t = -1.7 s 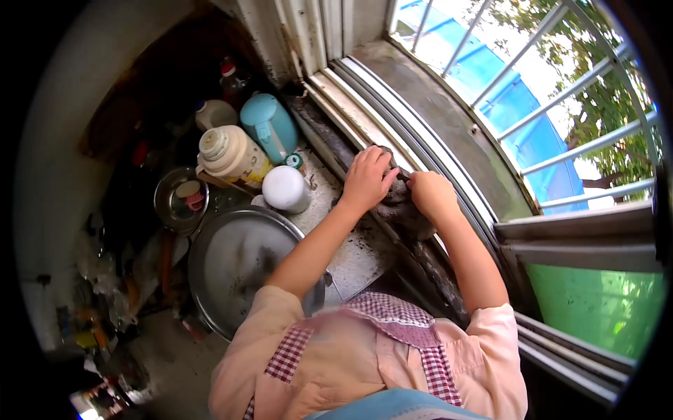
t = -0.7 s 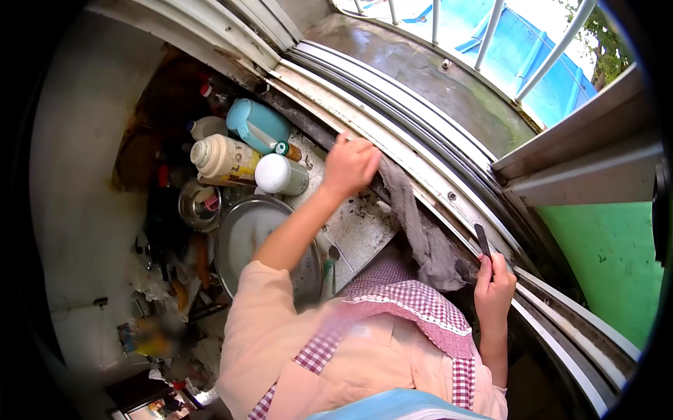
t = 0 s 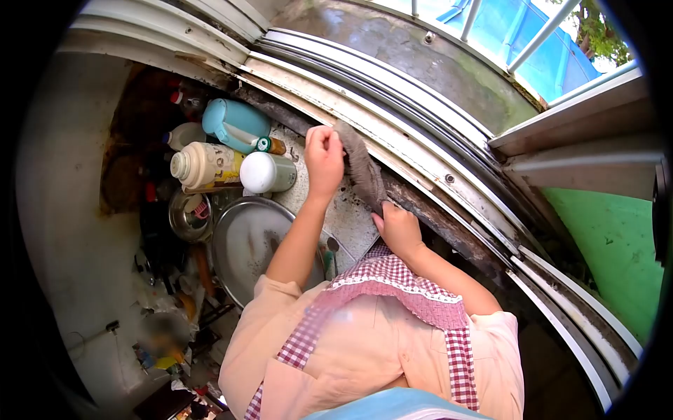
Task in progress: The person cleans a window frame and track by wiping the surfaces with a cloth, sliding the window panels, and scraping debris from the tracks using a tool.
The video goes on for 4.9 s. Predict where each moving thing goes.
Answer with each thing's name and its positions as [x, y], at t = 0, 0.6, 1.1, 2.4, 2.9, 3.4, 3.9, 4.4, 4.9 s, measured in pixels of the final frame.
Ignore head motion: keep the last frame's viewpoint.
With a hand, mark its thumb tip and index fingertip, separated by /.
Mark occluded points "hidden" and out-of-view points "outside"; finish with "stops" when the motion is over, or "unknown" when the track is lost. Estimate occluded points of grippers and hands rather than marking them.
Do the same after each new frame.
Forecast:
gray-brown cleaning cloth: [361, 168] [270, 184] [343, 139] [423, 178] [411, 176] [411, 176] [411, 176] [411, 176] [451, 217]
thin dark metal scraper knife: [391, 204] [353, 206] [405, 165] [501, 274] [503, 278] [504, 299] [517, 322] [500, 334] [502, 309]
left hand: [336, 134]/[337, 135] [203, 160]/[212, 150] [316, 105]/[306, 92] [434, 204]/[432, 192] [471, 227]/[486, 229] [501, 251]/[506, 255] [507, 268]/[511, 265] [491, 288]/[496, 283] [473, 255]/[486, 229]
right hand: [374, 218]/[386, 213] [339, 217]/[336, 203] [386, 189]/[387, 175] [494, 282]/[502, 272] [499, 294]/[499, 288] [499, 311]/[500, 305] [505, 329]/[509, 322] [491, 336]/[499, 337] [497, 310]/[500, 308]

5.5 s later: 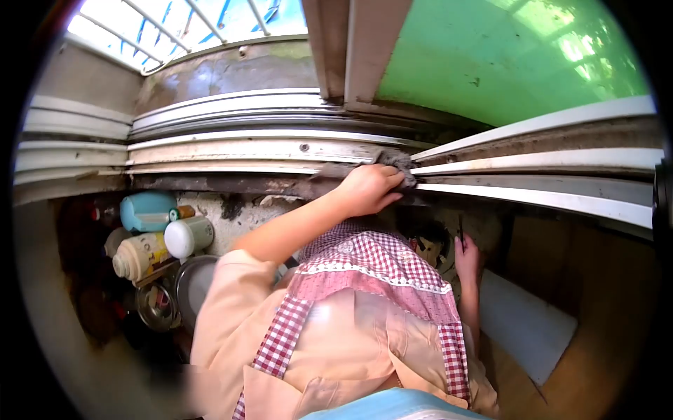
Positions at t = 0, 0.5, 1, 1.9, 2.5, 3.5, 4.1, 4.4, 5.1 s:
gray-brown cleaning cloth: [368, 168] [275, 177] [331, 184] [293, 174] [284, 178] [291, 151] stops
thin dark metal scraper knife: [461, 231] [456, 237] [433, 218] [436, 238] [382, 188] [343, 152] [350, 171] [350, 168] [349, 162]
left hand: [388, 196]/[392, 179] [276, 177]/[264, 165] [386, 176]/[387, 169] [303, 112]/[304, 109] [322, 102]/[307, 96] [332, 56]/[331, 35] [350, 53]/[338, 33] [332, 28]/[319, 19] outside
right hand: [457, 238]/[460, 233] [452, 241]/[454, 235] [430, 225]/[433, 216] [434, 244]/[437, 236] [373, 204]/[377, 185] [336, 161]/[345, 156] [356, 175]/[354, 164] [355, 173]/[351, 156] [353, 163]/[358, 157]

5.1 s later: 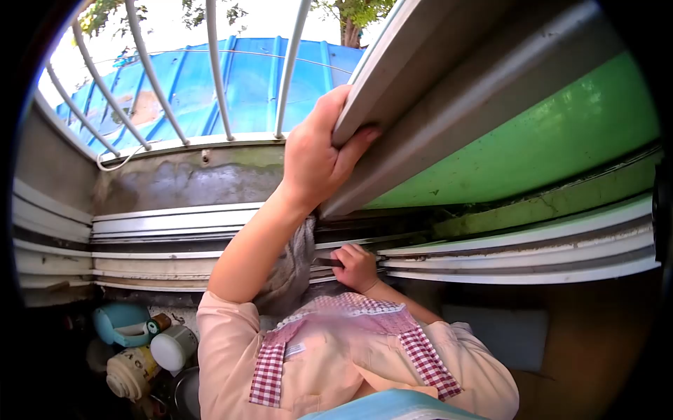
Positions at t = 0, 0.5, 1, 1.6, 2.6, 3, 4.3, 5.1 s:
gray-brown cleaning cloth: [292, 262] [292, 262] [285, 266] [342, 253] [541, 230] [358, 210] hidden [459, 83]
thin dark metal scraper knife: [330, 262] [327, 262] [343, 254] [367, 287] [382, 295] [366, 297] hidden hidden
sliding window panel with green glass: [484, 136] [446, 158] stops
left hand: [376, 132]/[353, 79] [333, 160]/[316, 125] [317, 242]/[316, 231] [314, 211]/[319, 203] unknown
right hand: [333, 262]/[337, 258] [334, 264]/[337, 259] [339, 257]/[341, 253] [358, 289]/[358, 287] [371, 295]/[370, 296] [356, 300]/[355, 301] [360, 293]/[358, 290] unknown

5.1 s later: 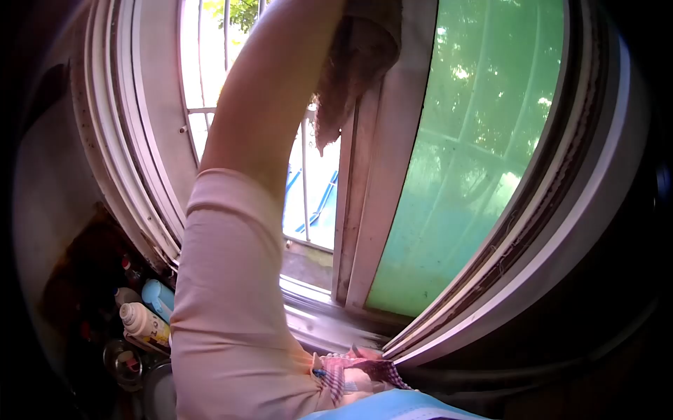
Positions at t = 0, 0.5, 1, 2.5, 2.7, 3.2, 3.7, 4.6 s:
gray-brown cleaning cloth: [345, 181] [340, 225] [339, 239] [273, 308] stops
thin dark metal scraper knife: hidden [355, 363] [346, 300] [343, 269] [347, 266] [351, 270] [345, 275] [307, 294]
sliding window panel with green glass: [442, 157] [442, 157] [442, 157] [415, 257] [415, 258] [402, 268] stops

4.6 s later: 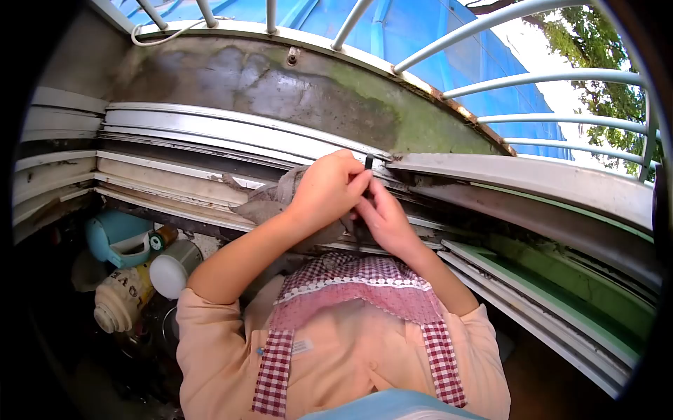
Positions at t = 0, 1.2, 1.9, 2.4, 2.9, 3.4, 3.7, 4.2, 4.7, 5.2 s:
thin dark metal scraper knife: [366, 184] [397, 216] [413, 249] [452, 284] [450, 280] [460, 196] [474, 183] [457, 164] [464, 162] [466, 162]
sliding window panel with green glass: [536, 210] [536, 210] [536, 210] [536, 210] [536, 210] [577, 204] [600, 219] [626, 240] [645, 296] hidden
left hand: [372, 174]/[358, 176] [371, 192]/[371, 177] [397, 198]/[395, 187] [430, 272]/[427, 264] [405, 187]/[406, 167] [401, 177]/[412, 162] [407, 179]/[410, 165] [481, 162]/[506, 120] [655, 225]/[657, 210] [650, 201]/[653, 189]
right hand: [355, 197]/[351, 190] [399, 190]/[391, 197] [420, 235]/[407, 243] [446, 292]/[440, 292] [446, 289]/[439, 288] [439, 210]/[439, 204] [436, 176]/[472, 178] [440, 172]/[464, 170] [448, 171]/[468, 178] [451, 172]/[468, 176]

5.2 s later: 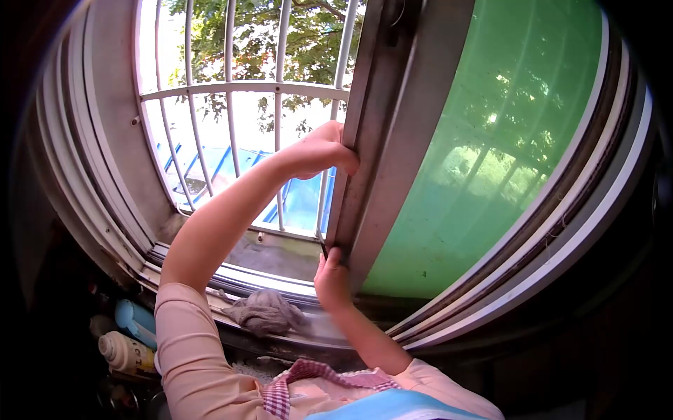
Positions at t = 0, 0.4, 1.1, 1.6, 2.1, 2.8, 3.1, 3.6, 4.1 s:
gray-brown cleaning cloth: [265, 313] [265, 313] [284, 297] [258, 281] [373, 269] [339, 173] [368, 178] [342, 89] [363, 125]
thin dark metal scraper knife: [323, 247] [324, 252] [362, 330] [376, 337] [374, 338] [358, 335] [361, 336] [371, 342] [369, 346]
sliding window panel with green glass: [457, 152] [450, 166] [472, 166] stops
left hand: [351, 166]/[360, 159] [339, 201]/[352, 169] [287, 280]/[283, 273] [260, 268]/[254, 262] [352, 211]/[359, 204] [369, 106]/[388, 104] [361, 114]/[380, 89] outside [370, 48]/[380, 3]
right hand: [318, 255]/[329, 254] [321, 260]/[330, 251] [356, 341]/[358, 331] [370, 345]/[372, 335] [369, 346]/[371, 336] [357, 344]/[356, 335] [361, 342]/[361, 335] [368, 348]/[367, 341] [367, 352]/[367, 345]

